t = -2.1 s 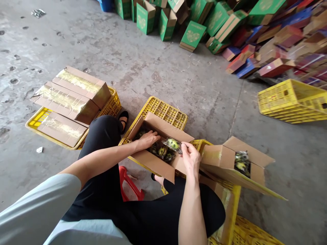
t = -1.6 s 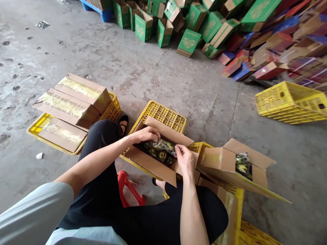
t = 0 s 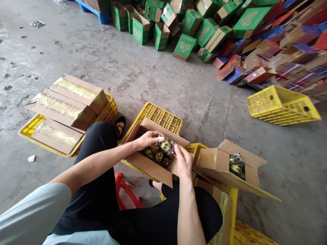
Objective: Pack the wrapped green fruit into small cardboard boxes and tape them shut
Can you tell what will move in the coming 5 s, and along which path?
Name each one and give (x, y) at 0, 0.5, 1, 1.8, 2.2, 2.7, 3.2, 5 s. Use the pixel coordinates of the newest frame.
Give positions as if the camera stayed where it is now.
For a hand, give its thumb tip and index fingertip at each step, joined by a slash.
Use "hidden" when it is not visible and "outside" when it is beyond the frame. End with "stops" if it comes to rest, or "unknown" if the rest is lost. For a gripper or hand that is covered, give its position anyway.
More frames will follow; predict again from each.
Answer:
left hand: (165, 139)/(164, 138) (165, 137)/(162, 137) (164, 138)/(165, 139) (165, 137)/(166, 138) (164, 141)/(163, 138) (162, 142)/(163, 137) (147, 156)/(153, 158) (163, 135)/(163, 138)
right hand: (175, 145)/(171, 144) (167, 148)/(166, 145) (170, 150)/(170, 143) (174, 147)/(173, 143) stops

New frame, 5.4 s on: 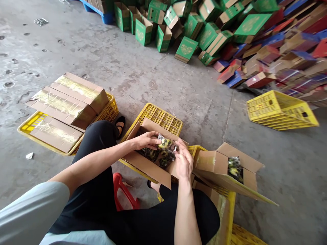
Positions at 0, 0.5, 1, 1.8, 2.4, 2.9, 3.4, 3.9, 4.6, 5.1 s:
plastic-wrapped green fruit: (165, 144) (166, 145) (162, 145) (162, 150) (164, 150) (161, 156) (161, 156) (164, 156) hidden hidden
left hand: (162, 142)/(162, 137) (163, 144)/(164, 140) (163, 136)/(161, 139) (165, 139)/(162, 143) (165, 151)/(162, 151) (143, 151)/(151, 147) (143, 150)/(148, 145) (146, 148)/(149, 146) (159, 131)/(157, 133) (166, 145)/(163, 140)
right hand: (177, 150)/(175, 142) (176, 147)/(175, 144) (169, 148)/(169, 147) (167, 149)/(166, 148) (172, 147)/(171, 143) (169, 151)/(165, 150) (170, 151)/(167, 149) (173, 149)/(170, 147) (170, 147)/(167, 142) (171, 147)/(168, 145)

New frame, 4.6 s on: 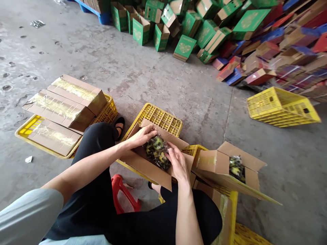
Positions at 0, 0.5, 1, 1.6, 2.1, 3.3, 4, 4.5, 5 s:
plastic-wrapped green fruit: (158, 144) (163, 147) (163, 146) (165, 147) (166, 146) (166, 147) (156, 155) hidden hidden
plastic-wrapped green fruit: hidden hidden hidden hidden hidden hidden hidden (157, 143) (165, 147)
left hand: (158, 132)/(156, 134) (165, 146)/(163, 141) (160, 130)/(163, 141) (162, 150)/(166, 135) (164, 142)/(162, 141) (164, 141)/(166, 143) (142, 145)/(144, 146) (154, 135)/(153, 137) (165, 144)/(166, 140)
right hand: (170, 148)/(167, 142) (170, 148)/(168, 146) (171, 150)/(169, 145) (174, 148)/(173, 141) (175, 148)/(174, 141) (176, 149)/(174, 144) (163, 150)/(161, 148) (170, 148)/(168, 143) (173, 148)/(172, 147)

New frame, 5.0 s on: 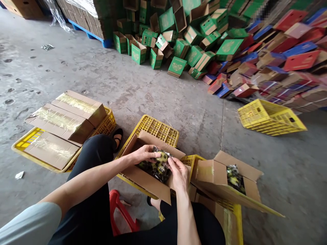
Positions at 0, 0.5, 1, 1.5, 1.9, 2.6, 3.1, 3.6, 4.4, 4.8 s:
plastic-wrapped green fruit: (161, 157) (159, 155) (162, 156) (158, 158) (159, 157) (156, 154) (159, 156) (158, 157) (160, 160) (160, 159)
left hand: (161, 153)/(162, 150) (159, 145)/(157, 150) (159, 143)/(160, 149) (160, 151)/(161, 153) (160, 156)/(163, 151) (158, 145)/(158, 148) (160, 148)/(157, 151) (157, 143)/(156, 152) (160, 152)/(160, 154) (160, 159)/(162, 146)
right hand: (169, 158)/(168, 157) (169, 158)/(168, 157) (171, 157)/(169, 156) (169, 160)/(165, 156) (165, 158)/(164, 155) (162, 160)/(161, 159) (169, 158)/(167, 159) (165, 160)/(165, 152) (175, 156)/(165, 155) (166, 159)/(164, 154)

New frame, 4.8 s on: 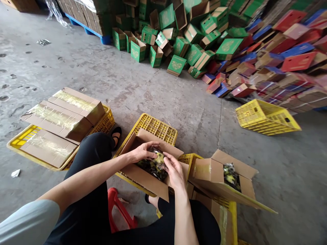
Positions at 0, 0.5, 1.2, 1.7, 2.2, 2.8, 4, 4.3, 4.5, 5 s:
plastic-wrapped green fruit: hidden hidden hidden hidden hidden hidden (152, 148) (150, 147) (151, 149) (160, 159)
left hand: (158, 157)/(160, 144) (159, 157)/(159, 154) (159, 152)/(159, 151) (159, 158)/(160, 148) (159, 158)/(159, 146) (160, 156)/(159, 149) (153, 152)/(150, 148) (152, 150)/(151, 147) (154, 147)/(155, 146) (146, 151)/(147, 150)
right hand: (165, 157)/(163, 152) (166, 157)/(166, 149) (165, 158)/(164, 151) (166, 156)/(167, 151) (166, 157)/(168, 150) (166, 157)/(169, 149) (151, 164)/(149, 161) (148, 166)/(144, 166) (156, 161)/(154, 163) (174, 157)/(173, 160)

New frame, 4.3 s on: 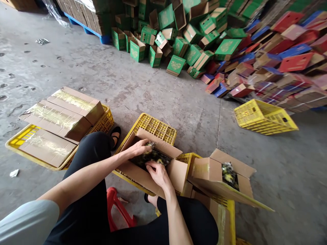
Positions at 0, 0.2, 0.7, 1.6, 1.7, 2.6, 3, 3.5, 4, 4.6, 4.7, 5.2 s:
plastic-wrapped green fruit: (149, 146) (150, 149) (159, 158) (158, 157) (159, 157) (160, 150) (160, 151) (159, 152) (159, 154) (154, 156) (159, 164) (157, 164)
left hand: (151, 149)/(150, 147) (153, 146)/(154, 146) (145, 150)/(146, 149) (158, 148)/(159, 154) (159, 150)/(160, 150) (157, 146)/(158, 146) (157, 155)/(160, 145) (156, 156)/(159, 141) (157, 149)/(158, 148) (152, 148)/(152, 149) (145, 147)/(147, 150) (147, 151)/(152, 152)
right hand: (147, 165)/(143, 165) (155, 160)/(153, 162) (173, 156)/(172, 159) (166, 156)/(166, 149) (167, 156)/(167, 151) (165, 156)/(166, 153) (166, 157)/(168, 152) (170, 155)/(170, 150) (169, 155)/(169, 152) (168, 155)/(167, 152) (165, 156)/(165, 155) (159, 167)/(157, 155)

